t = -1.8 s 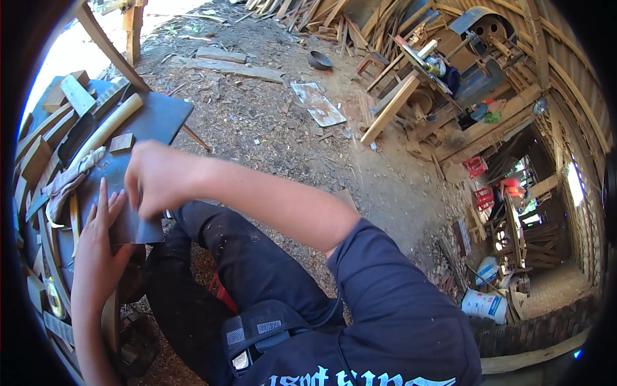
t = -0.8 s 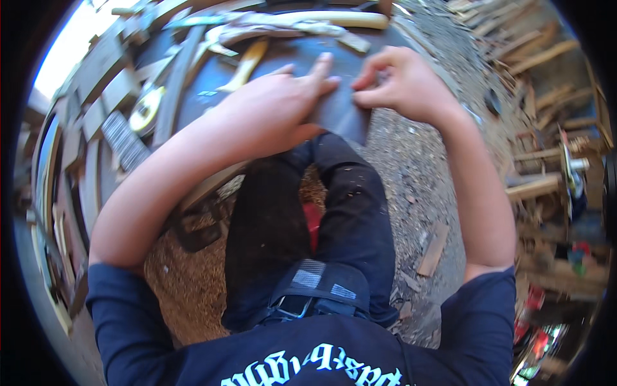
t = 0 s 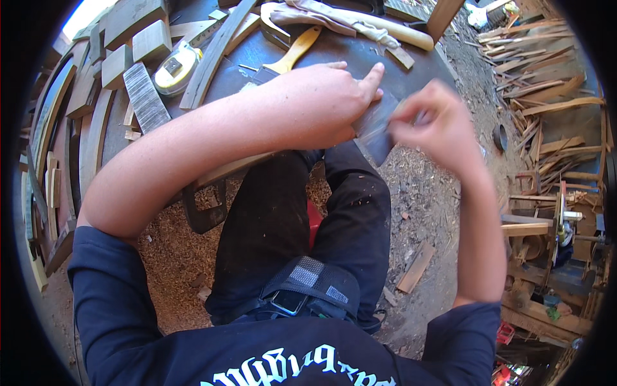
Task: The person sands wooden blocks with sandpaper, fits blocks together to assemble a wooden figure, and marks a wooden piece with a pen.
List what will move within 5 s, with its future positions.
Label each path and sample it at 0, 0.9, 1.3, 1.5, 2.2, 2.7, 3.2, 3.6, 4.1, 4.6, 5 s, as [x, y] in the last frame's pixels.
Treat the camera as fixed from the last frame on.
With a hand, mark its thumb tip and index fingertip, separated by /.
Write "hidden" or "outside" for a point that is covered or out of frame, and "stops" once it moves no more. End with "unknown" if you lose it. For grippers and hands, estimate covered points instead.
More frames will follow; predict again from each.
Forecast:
small square wooden block: [397, 125] [401, 106] [405, 103] [391, 102] [404, 84] [405, 78] [411, 74] [370, 95] [377, 88] [384, 102] [428, 97]
dark gray sandpaper sheet: [377, 130] [375, 91] [381, 86] [372, 83] [378, 90] [382, 94] [386, 94] [361, 78] [373, 77] [384, 85] [392, 90]
left hand: [337, 123]/[376, 72] [359, 105]/[369, 78] [347, 158]/[376, 107] [337, 157]/[369, 107] [332, 165]/[364, 115] [340, 165]/[370, 113] [348, 171]/[367, 112] [356, 173]/[365, 109] [353, 175]/[361, 110] [357, 170]/[366, 108] [359, 157]/[368, 99]
right hand: [396, 128]/[399, 117] [396, 123]/[397, 98] [397, 117]/[396, 95] [386, 106]/[385, 81] [393, 81]/[397, 64] [391, 80]/[392, 63] [388, 76]/[389, 62] [364, 88]/[366, 71] [362, 103]/[365, 85] [385, 114]/[386, 96] [415, 100]/[421, 84]

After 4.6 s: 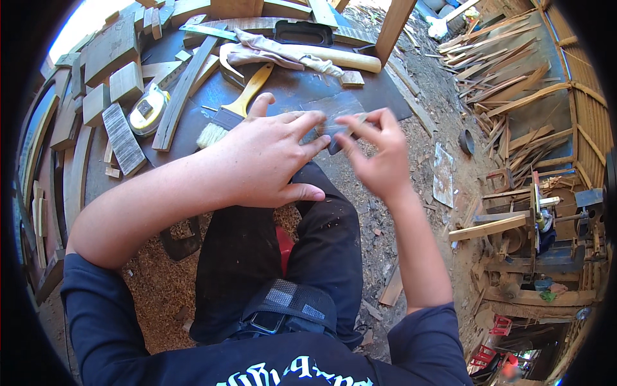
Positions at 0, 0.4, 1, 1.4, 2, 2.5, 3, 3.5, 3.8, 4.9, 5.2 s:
small square wooden block: [339, 127] [383, 117] [370, 116] [337, 126] [358, 118] [351, 129] [354, 126] [357, 127] [358, 115] [351, 122] [359, 119]
left hand: [317, 194]/[322, 135] [318, 182]/[324, 127] [313, 176]/[324, 125] [304, 169]/[317, 123] [296, 167]/[320, 123] [297, 169]/[319, 130] [294, 168]/[318, 132] [292, 165]/[316, 131] stops
right hand: [341, 139]/[341, 122] [370, 122]/[375, 105] [362, 122]/[368, 105] [332, 140]/[331, 122] [346, 132]/[355, 106] [353, 138]/[357, 122] [350, 137]/[363, 119] [352, 127]/[353, 118] [346, 126]/[355, 110] [343, 130]/[351, 113] [345, 131]/[354, 115]

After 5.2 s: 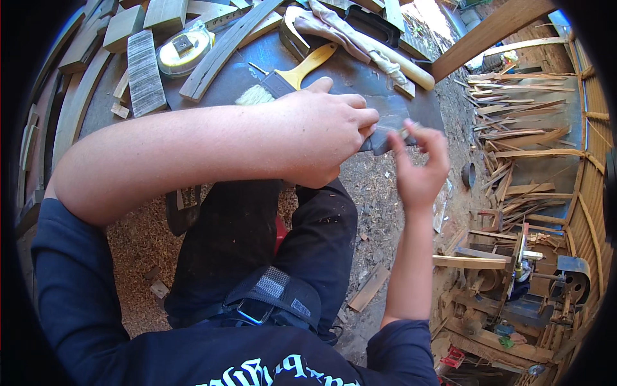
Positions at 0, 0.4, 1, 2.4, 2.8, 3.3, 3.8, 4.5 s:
small square wooden block: [402, 133] [402, 132] [387, 143] [381, 128] [430, 124] [414, 135] [403, 129] [408, 128]
left hand: [323, 153]/[354, 132] [326, 155]/[357, 133] [322, 155]/[362, 129] stops
right hand: [384, 139]/[399, 127] [396, 134]/[414, 126] [364, 153]/[383, 141] [368, 132]/[382, 119] [410, 132]/[422, 123] [397, 145]/[423, 128] [389, 136]/[408, 118] [394, 132]/[417, 127]

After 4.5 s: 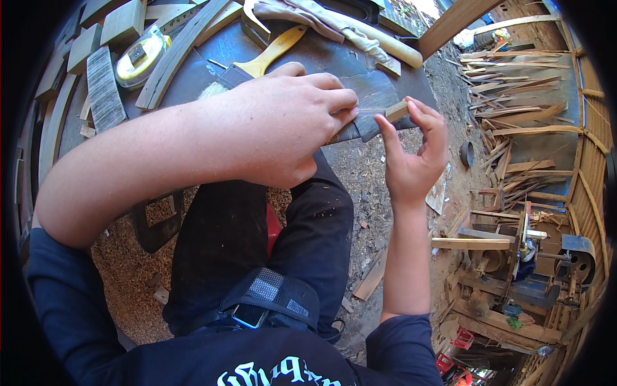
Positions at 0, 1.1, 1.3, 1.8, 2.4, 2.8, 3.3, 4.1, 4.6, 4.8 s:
small square wooden block: [396, 111] [386, 115] [404, 110] [399, 107] [405, 107] [400, 105] [380, 116] [397, 102] [407, 100] [374, 113]
dark gray sandpaper sheet: [371, 103] [373, 103] [374, 106] [375, 101] [374, 99] [374, 99] [362, 96] [370, 109] [373, 109] [357, 97]
left hand: [297, 149]/[345, 111] [302, 153]/[350, 116] [299, 152]/[349, 115] [300, 147]/[348, 110] [302, 151]/[350, 111] [303, 150]/[350, 112] [301, 153]/[347, 113] [298, 138]/[378, 73] [299, 134]/[389, 68] [298, 138]/[384, 64]
right hand: [381, 117]/[406, 109] [390, 116]/[406, 114] [387, 117]/[403, 114] [410, 100]/[413, 96] [417, 100]/[417, 94] [403, 104]/[413, 99] [375, 120]/[396, 111] [373, 105]/[396, 103] [384, 109]/[404, 102] [373, 112]/[389, 103]

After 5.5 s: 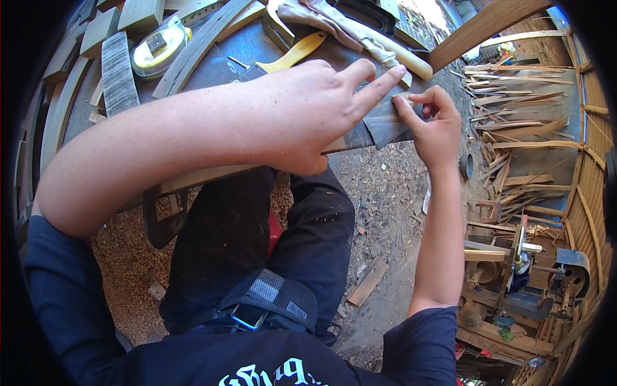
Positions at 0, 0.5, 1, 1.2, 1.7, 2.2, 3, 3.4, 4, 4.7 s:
small square wooden block: [406, 99] [404, 97] [404, 116] [385, 135] [417, 161] [396, 164] [394, 165] [402, 161] [392, 110] [396, 120]
dark gray sandpaper sheet: [384, 121] [385, 121] [383, 114] [376, 115] [390, 120] [407, 126] [407, 126] [407, 126] [382, 119] [384, 107]
left hand: [311, 137]/[399, 72] [312, 138]/[403, 76] [308, 144]/[365, 111] [308, 146]/[351, 116] [315, 147]/[360, 114] [368, 172]/[405, 126] [375, 188]/[411, 151] [374, 173]/[398, 145] [338, 162]/[365, 113] [332, 153]/[361, 118]
right hand: [386, 106]/[403, 108] [387, 105]/[405, 108] [391, 125]/[411, 119] [388, 136]/[409, 128] [419, 175]/[411, 150] [427, 166]/[392, 154] [380, 183]/[412, 154] [394, 188]/[427, 152] [396, 107]/[411, 102] [388, 132]/[397, 124]

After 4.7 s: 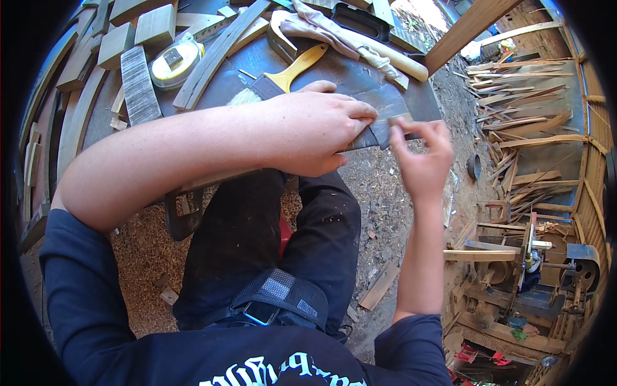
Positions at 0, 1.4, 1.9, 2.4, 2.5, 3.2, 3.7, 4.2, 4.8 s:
small square wooden block: [398, 122] [392, 125] [417, 111] [390, 112] [392, 111] [376, 127] [419, 107] [396, 109] [379, 126]
dark gray sandpaper sheet: [384, 109] [380, 106] [386, 112] [378, 119] [376, 120] [380, 107] [393, 112] [384, 114] [383, 104]
left hand: [339, 155]/[365, 121] [330, 152]/[357, 123] [331, 151]/[360, 124] [328, 150]/[359, 124] [330, 150]/[361, 123] [328, 147]/[366, 115] [327, 149]/[367, 115] stops
right hand: [392, 133]/[400, 126] [389, 133]/[392, 123] [399, 125]/[407, 116] [376, 127]/[392, 105] [380, 119]/[395, 99] [390, 132]/[394, 118] [425, 106]/[426, 97] [406, 110]/[409, 105] [379, 132]/[390, 128]

